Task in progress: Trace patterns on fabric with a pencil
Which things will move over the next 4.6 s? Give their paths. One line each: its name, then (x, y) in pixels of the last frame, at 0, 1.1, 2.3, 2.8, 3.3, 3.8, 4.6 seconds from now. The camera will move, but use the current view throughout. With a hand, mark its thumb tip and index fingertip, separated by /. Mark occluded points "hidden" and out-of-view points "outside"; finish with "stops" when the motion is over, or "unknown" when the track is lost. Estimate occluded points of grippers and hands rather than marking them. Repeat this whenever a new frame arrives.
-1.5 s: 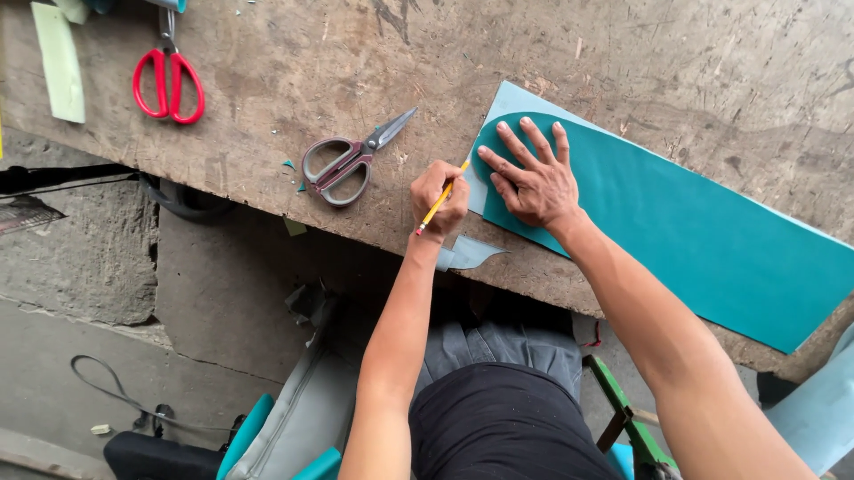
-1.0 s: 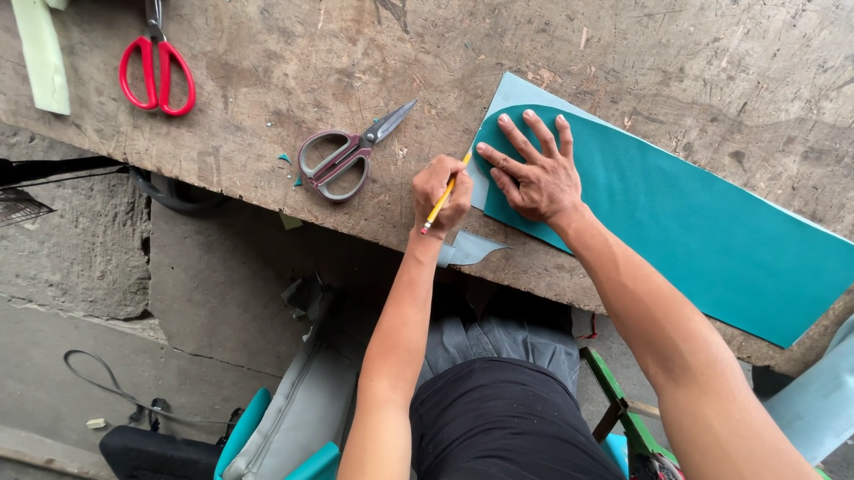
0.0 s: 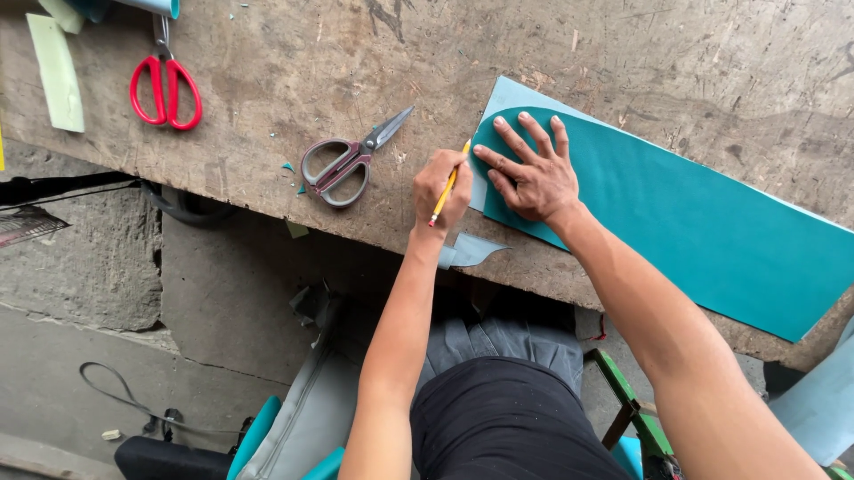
yellow pencil: (450, 184) (442, 203) (446, 209) (448, 214) (449, 213) (450, 214) (445, 218)
left hand: (462, 159)/(467, 161) (459, 182)/(464, 184) (462, 190)/(468, 191) (465, 193)/(471, 194) (467, 194)/(471, 195) (467, 196)/(470, 200) (464, 206)/(467, 210)

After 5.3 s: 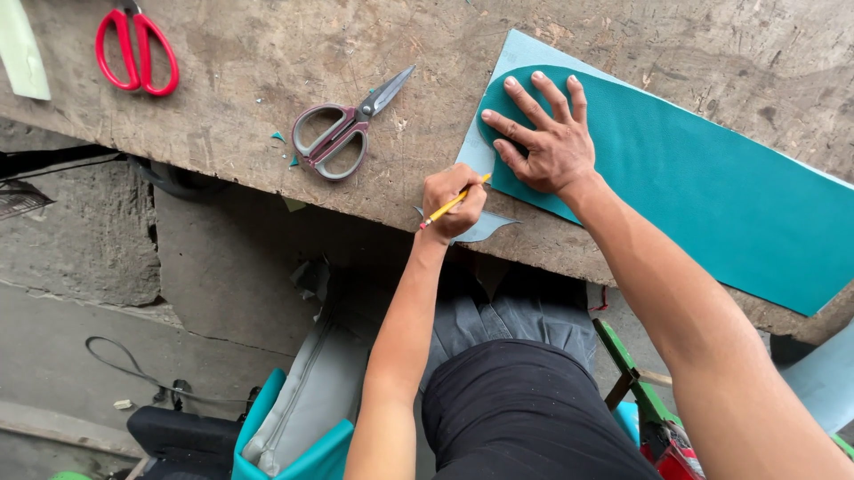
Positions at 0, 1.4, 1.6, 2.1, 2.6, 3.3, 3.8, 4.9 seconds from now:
yellow pencil: (454, 201) (452, 135) (455, 136) (456, 138) (458, 138) (459, 137) (448, 134) (461, 125)
left hand: (471, 183)/(476, 188) (471, 106)/(479, 109) (474, 106)/(483, 109) (473, 107)/(482, 111) (476, 105)/(483, 109) (476, 106)/(483, 110) (467, 106)/(473, 108) (480, 95)/(487, 96)

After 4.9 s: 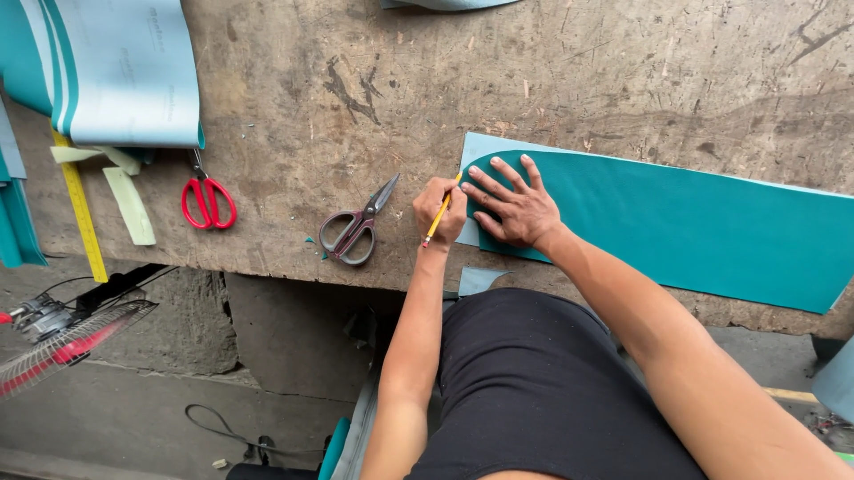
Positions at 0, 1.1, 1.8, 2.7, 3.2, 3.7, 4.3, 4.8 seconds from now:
yellow pencil: (442, 211) (447, 200) (451, 187) (459, 173) (469, 168) (483, 164) (496, 164) (503, 162)
left hand: (452, 186)/(457, 186) (462, 175)/(467, 173) (471, 168)/(474, 167) (482, 163)/(486, 156) (493, 160)/(497, 153) (508, 160)/(515, 154) (523, 161)/(526, 155) (528, 161)/(533, 158)
right hand: (478, 215)/(461, 186) (477, 216)/(461, 186) (475, 216)/(461, 188) (474, 216)/(464, 192) (473, 216)/(469, 194) (471, 218)/(471, 194) (471, 220)/(475, 199) (468, 220)/(478, 202)

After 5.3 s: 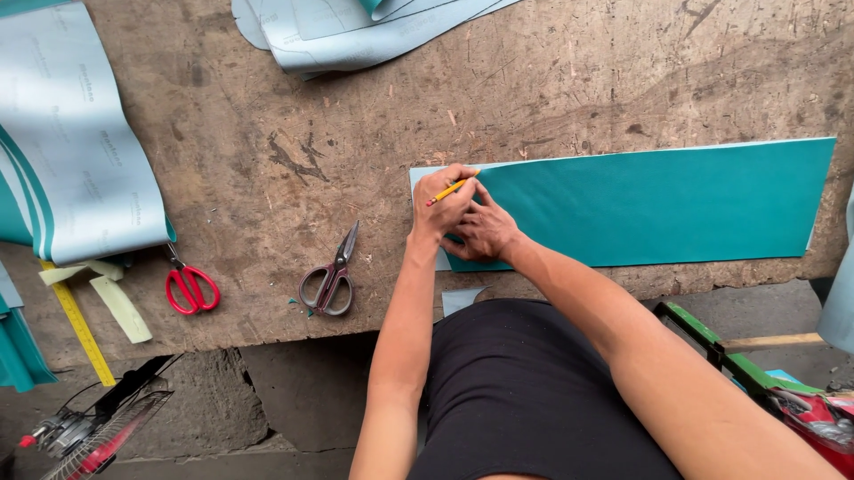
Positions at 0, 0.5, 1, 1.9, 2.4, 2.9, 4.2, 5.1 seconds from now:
yellow pencil: (452, 188) (467, 187) (464, 186) (440, 343) (531, 252) (430, 248) (437, 199) (443, 200)
long teal fabric strip with pale blue backing: (622, 208) (622, 208) (622, 208) (614, 221) (626, 209) (642, 228) (596, 208) (596, 208)
left hand: (473, 182)/(477, 175) (489, 181)/(494, 174) (485, 179)/(492, 172) (429, 318)/(427, 310) (551, 234)/(510, 232) (452, 228)/(414, 229) (434, 186)/(435, 181) (441, 186)/(443, 182)
right hand: (440, 245)/(452, 226) (436, 249)/(451, 224) (445, 245)/(455, 226) (441, 232)/(428, 224) (760, 67)/(755, 74) outside (553, 50)/outside (555, 50)/(577, 1)

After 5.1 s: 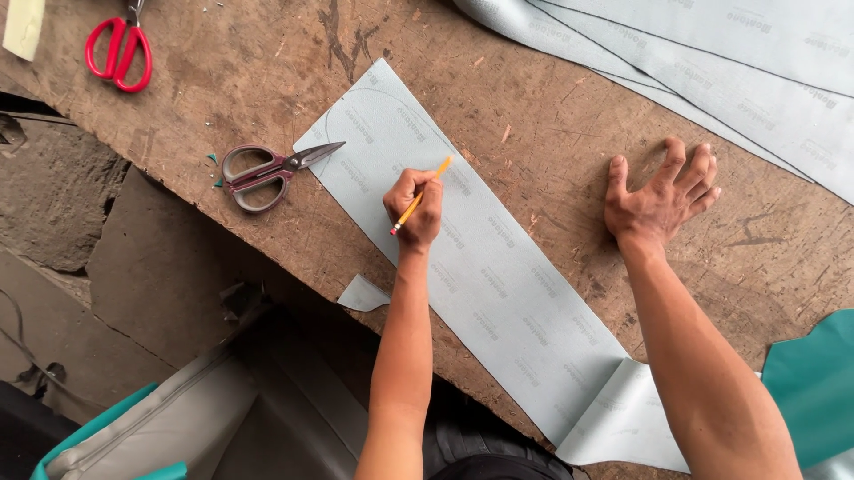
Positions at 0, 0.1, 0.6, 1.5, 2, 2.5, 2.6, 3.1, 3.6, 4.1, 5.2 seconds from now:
yellow pencil: (422, 195) (423, 197) (427, 199) (428, 210) (437, 209) (440, 212) (434, 207) (438, 208) (442, 214) (441, 215) (374, 150)
left hand: (431, 181)/(436, 180) (433, 183)/(439, 182) (436, 184)/(442, 182) (436, 202)/(437, 199) (444, 199)/(447, 200) (448, 199)/(448, 202) (443, 197)/(444, 200) (445, 200)/(447, 202) (450, 203)/(452, 205) (451, 205)/(453, 207) (379, 137)/(380, 140)

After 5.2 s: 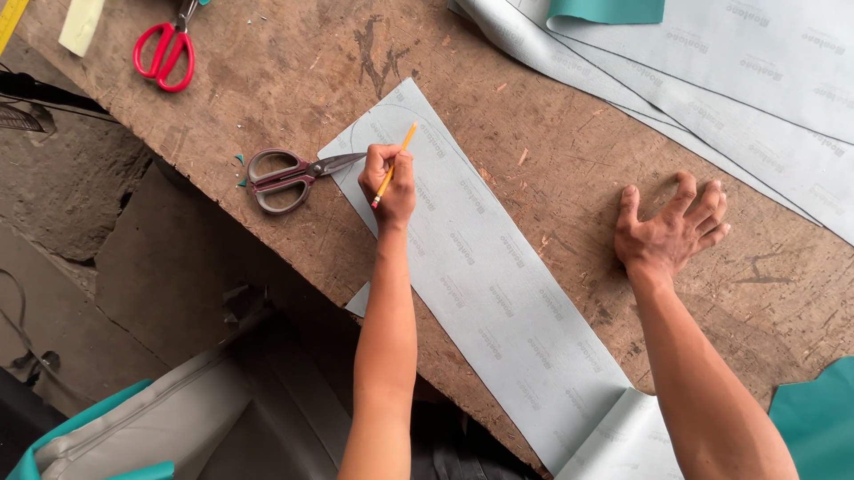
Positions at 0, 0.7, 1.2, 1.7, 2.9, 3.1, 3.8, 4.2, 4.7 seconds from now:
yellow pencil: (394, 165) (401, 166) (404, 170) (428, 202) (478, 263) (467, 296) (452, 198) (456, 196) (447, 190)
long teal fabric strip with pale blue backing: (538, 341) (538, 341) (538, 341) (538, 341) (524, 326) (530, 333) (530, 326) stops
left hand: (400, 153)/(400, 156) (407, 157)/(411, 162) (411, 160)/(415, 165) (438, 192)/(437, 195) (489, 258)/(486, 241) (482, 279)/(483, 274) (465, 180)/(464, 185) (468, 180)/(467, 187) (464, 172)/(462, 177)

